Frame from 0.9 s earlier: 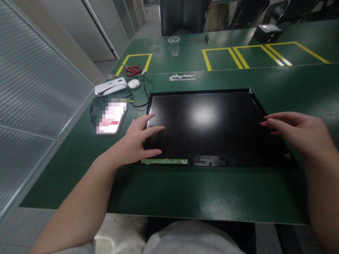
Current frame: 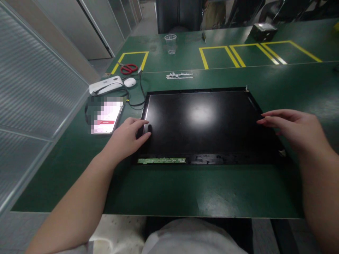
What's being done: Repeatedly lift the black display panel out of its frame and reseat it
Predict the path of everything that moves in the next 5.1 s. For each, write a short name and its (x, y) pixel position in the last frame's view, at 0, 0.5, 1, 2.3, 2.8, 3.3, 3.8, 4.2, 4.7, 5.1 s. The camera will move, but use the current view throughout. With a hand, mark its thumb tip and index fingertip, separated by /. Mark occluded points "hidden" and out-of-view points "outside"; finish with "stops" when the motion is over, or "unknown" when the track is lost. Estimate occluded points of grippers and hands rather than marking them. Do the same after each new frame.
left hand: (150, 133)/(148, 124) (150, 133)/(148, 124) (149, 132)/(148, 123) (143, 121)/(146, 117) (143, 121)/(142, 111) (151, 124)/(143, 114) (154, 121)/(148, 115) (155, 125)/(151, 114) (145, 120)/(152, 113) (154, 132)/(155, 109)

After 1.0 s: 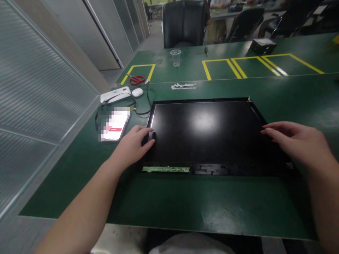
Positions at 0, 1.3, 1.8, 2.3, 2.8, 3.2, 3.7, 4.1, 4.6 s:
black display panel: (208, 132) (202, 132) (202, 130) (201, 130) (201, 130) (202, 131) (202, 131) (201, 130) (207, 124)
left hand: (154, 140)/(153, 131) (149, 130)/(151, 125) (149, 129)/(148, 119) (156, 132)/(148, 122) (160, 130)/(154, 123) (161, 134)/(157, 123) (151, 129)/(158, 122) (161, 141)/(161, 118) (159, 139)/(154, 114)
right hand: (264, 131)/(265, 129) (265, 131)/(260, 129) (266, 131)/(261, 130) (266, 131)/(261, 129) (264, 131)/(261, 128) (263, 132)/(260, 129) (263, 132)/(261, 129) (263, 130)/(265, 121) (271, 122)/(272, 122)

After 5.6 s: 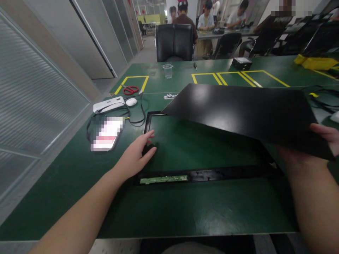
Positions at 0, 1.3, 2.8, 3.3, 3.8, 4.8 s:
black display panel: (249, 114) (286, 114) (254, 117) (225, 133) (181, 140) (189, 140)
left hand: (155, 148)/(155, 131) (157, 154)/(161, 148) (152, 144)/(150, 130) (139, 134)/(150, 127) (115, 130)/(123, 114) (132, 133)/(139, 123)
right hand: (311, 122)/(287, 106) (289, 132)/(299, 129) (303, 127)/(304, 121) unknown

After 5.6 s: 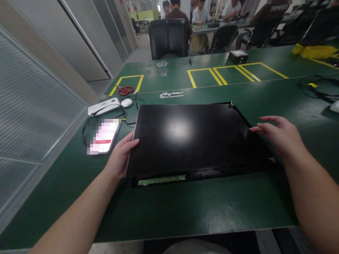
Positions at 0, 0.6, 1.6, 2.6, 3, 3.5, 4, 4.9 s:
left hand: (143, 141)/(147, 128) (151, 142)/(150, 131) stops
right hand: (255, 124)/(259, 119) (250, 129)/(252, 124) (251, 129)/(249, 129) stops

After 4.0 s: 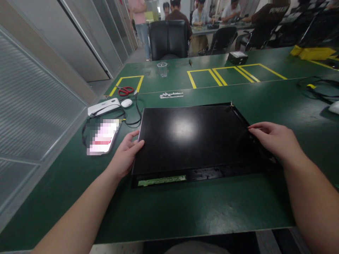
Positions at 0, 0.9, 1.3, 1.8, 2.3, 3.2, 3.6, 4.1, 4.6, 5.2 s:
left hand: (149, 141)/(142, 132) (149, 142)/(142, 132) (147, 140)/(144, 131) (147, 144)/(145, 135) (148, 146)/(148, 137) (148, 146)/(148, 139) (148, 146)/(147, 138) (151, 151)/(147, 134) (153, 173)/(163, 157) (153, 171)/(165, 165)

